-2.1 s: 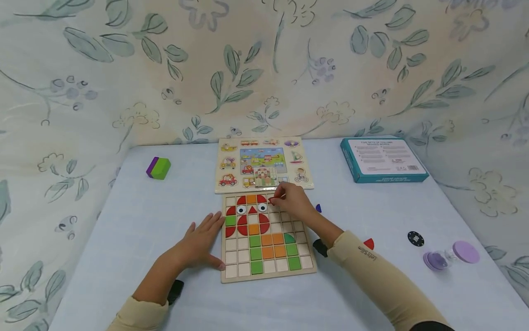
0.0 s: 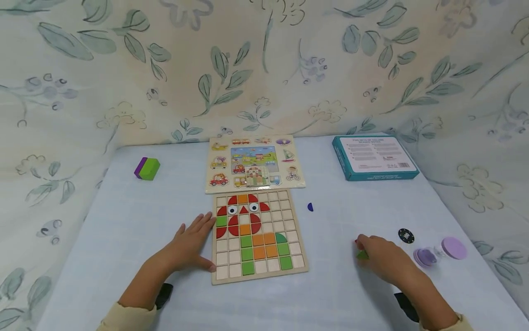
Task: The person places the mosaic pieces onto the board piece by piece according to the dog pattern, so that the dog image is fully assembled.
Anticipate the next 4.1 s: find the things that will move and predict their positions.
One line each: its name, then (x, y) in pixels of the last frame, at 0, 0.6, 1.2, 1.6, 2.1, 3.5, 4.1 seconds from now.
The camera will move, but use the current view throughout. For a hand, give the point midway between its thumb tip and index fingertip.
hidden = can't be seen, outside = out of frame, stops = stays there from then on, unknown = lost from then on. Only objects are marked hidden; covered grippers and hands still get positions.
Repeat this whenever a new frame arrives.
green square mosaic piece: (362, 256) (269, 217) stops
red quarter-circle mosaic piece: (360, 241) (360, 241) (360, 241) (360, 241) (358, 240) (268, 225) (268, 225)
right hand: (360, 255) (270, 225) (265, 218) (269, 222) (355, 245) (304, 207) unknown

